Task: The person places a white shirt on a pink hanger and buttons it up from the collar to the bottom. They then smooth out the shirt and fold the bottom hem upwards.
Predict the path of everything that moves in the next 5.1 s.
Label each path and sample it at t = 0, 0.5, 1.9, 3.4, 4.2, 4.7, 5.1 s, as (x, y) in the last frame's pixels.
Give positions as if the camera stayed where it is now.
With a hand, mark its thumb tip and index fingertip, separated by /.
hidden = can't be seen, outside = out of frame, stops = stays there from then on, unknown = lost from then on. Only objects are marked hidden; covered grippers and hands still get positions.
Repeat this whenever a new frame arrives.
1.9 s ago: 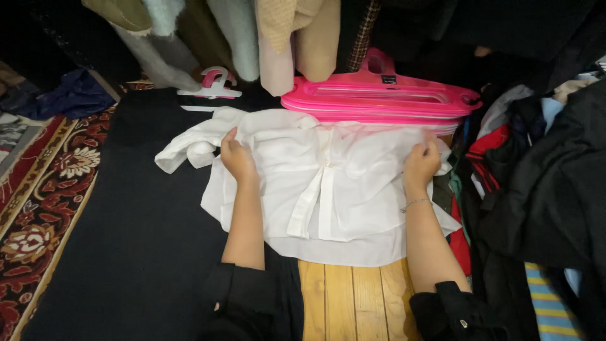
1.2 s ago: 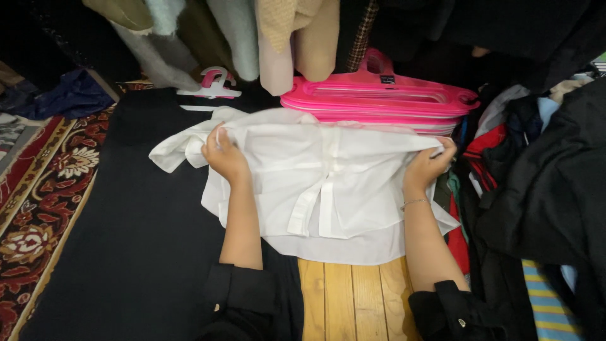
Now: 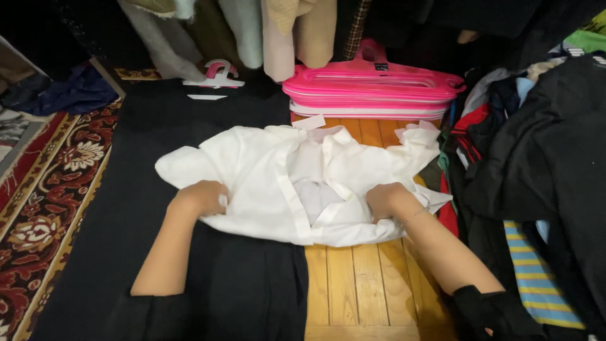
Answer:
coral pink plastic hanger: (373, 76) (373, 76) (367, 91) (365, 99) (363, 104) (376, 117) (338, 126)
left hand: (226, 211)/(230, 199) (307, 143)/(296, 121) (308, 159)/(300, 157) stops
right hand: (374, 228)/(376, 209) (345, 182)/(367, 180) (351, 121)/(352, 104) (349, 116)/(347, 110) (341, 120)/(337, 116) (347, 121)/(346, 114) (318, 144)/(313, 137)

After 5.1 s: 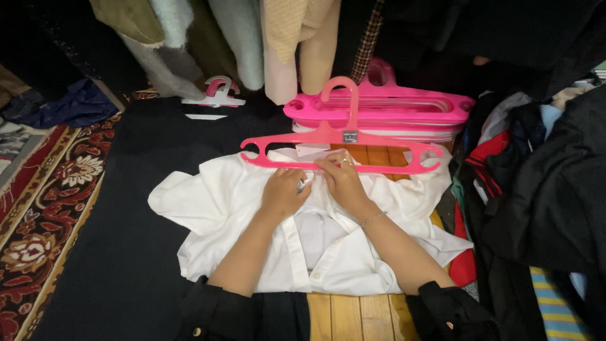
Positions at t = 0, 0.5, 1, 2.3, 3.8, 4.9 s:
coral pink plastic hanger: (343, 147) (338, 185) (339, 149) (347, 146) (316, 133) (310, 150)
left hand: (310, 185)/(303, 182) (313, 187)/(303, 188) (310, 183)/(303, 180) (226, 146)/(229, 142) (282, 180)/(261, 138) (274, 183)/(267, 145)
right hand: (322, 170)/(316, 163) (325, 169)/(321, 167) (324, 168)/(319, 163) (322, 169)/(322, 167) (318, 172)/(323, 170) (399, 142)/(404, 137)

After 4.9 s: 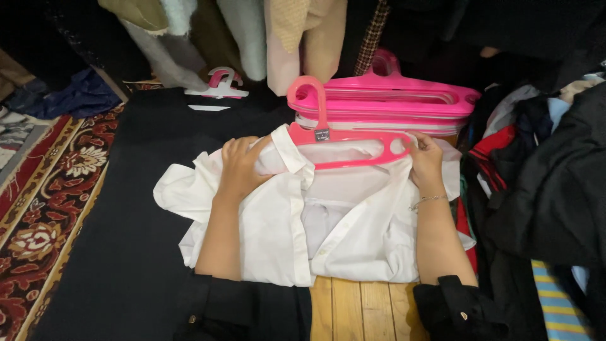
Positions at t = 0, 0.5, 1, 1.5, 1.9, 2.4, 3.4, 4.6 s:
coral pink plastic hanger: (313, 144) (316, 152) (320, 151) (320, 149) (326, 146) (334, 143) stops
left hand: (277, 177)/(271, 138) (276, 176)/(275, 139) (282, 177)/(278, 142) (283, 178)/(276, 141) (283, 172)/(276, 136) (238, 149)/(235, 133) (318, 184)/(317, 180) (313, 177)/(307, 166)
right hand: (403, 137)/(408, 132) (412, 131)/(418, 124) (357, 152)/(360, 143) (358, 151)/(366, 139) (365, 148)/(369, 135) (374, 145)/(379, 134) (352, 165)/(350, 161) (324, 177)/(326, 170)

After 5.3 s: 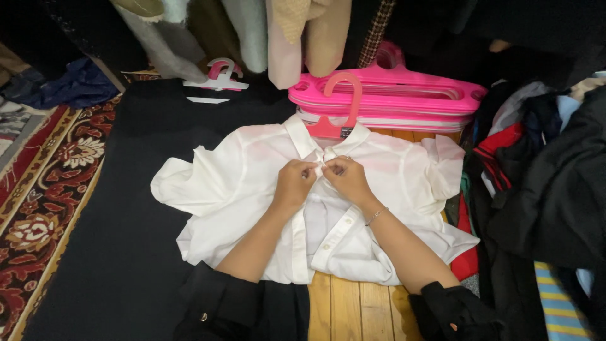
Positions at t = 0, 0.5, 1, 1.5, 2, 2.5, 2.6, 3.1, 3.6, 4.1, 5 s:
left hand: (313, 171)/(316, 165) (323, 167)/(322, 159) (320, 167)/(311, 153) (316, 167)/(307, 149) (316, 167)/(310, 150) (316, 170)/(312, 151) (316, 169)/(312, 150) (320, 175)/(313, 151) (323, 175)/(314, 150) (324, 171)/(315, 152) (309, 185)/(318, 170)
right hand: (323, 170)/(324, 167) (323, 171)/(324, 168) (324, 177)/(321, 169) (327, 170)/(326, 164) (325, 171)/(324, 165) (326, 170)/(324, 165) (326, 169)/(325, 164) (323, 171)/(324, 163) (328, 166)/(328, 161) (330, 165)/(329, 164) (341, 196)/(340, 189)

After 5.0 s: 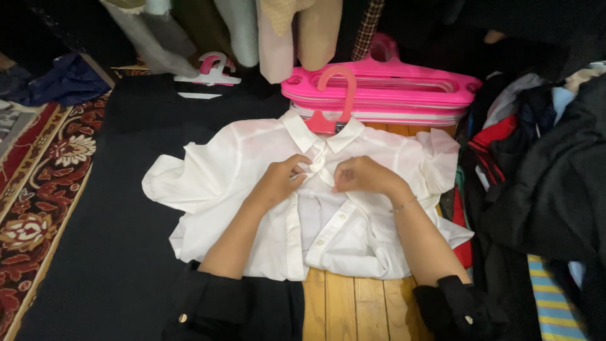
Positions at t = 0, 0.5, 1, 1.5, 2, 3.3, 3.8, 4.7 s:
left hand: (303, 181)/(312, 166) (303, 170)/(314, 155) (309, 182)/(310, 169) (305, 164)/(301, 162) (303, 166)/(299, 165) (306, 173)/(303, 145) (303, 174)/(306, 147) (309, 183)/(310, 149)
right hand: (336, 192)/(335, 185) (328, 172)/(322, 165) (326, 185)/(322, 179) (316, 174)/(314, 170) (311, 181)/(309, 177) (312, 175)/(312, 173) (310, 179)/(308, 167) (317, 178)/(317, 176)

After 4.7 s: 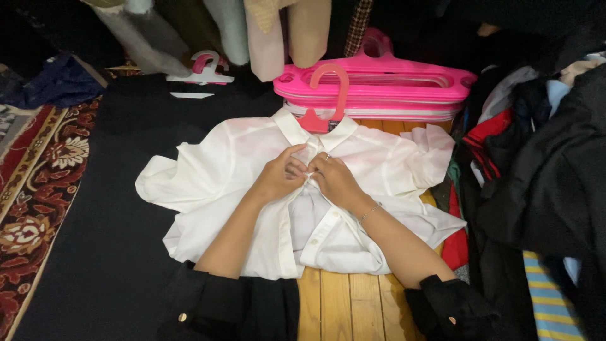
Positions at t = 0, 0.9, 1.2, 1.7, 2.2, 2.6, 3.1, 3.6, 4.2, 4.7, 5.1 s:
left hand: (303, 182)/(304, 147) (315, 181)/(312, 150) (308, 186)/(313, 158) (302, 182)/(312, 178) (304, 192)/(306, 183) (309, 195)/(306, 196) (311, 185)/(309, 186) (309, 170)/(311, 170) (304, 164)/(304, 169) (308, 166)/(307, 171) (306, 163)/(311, 174)
right hand: (312, 176)/(312, 174) (320, 165)/(320, 163) (328, 160)/(330, 158) (323, 186)/(321, 182) (341, 194)/(336, 188) (320, 188)/(321, 186) (321, 188)/(318, 186) (310, 177)/(307, 175) (314, 173)/(312, 173) (313, 174)/(311, 176) (312, 179)/(308, 166)

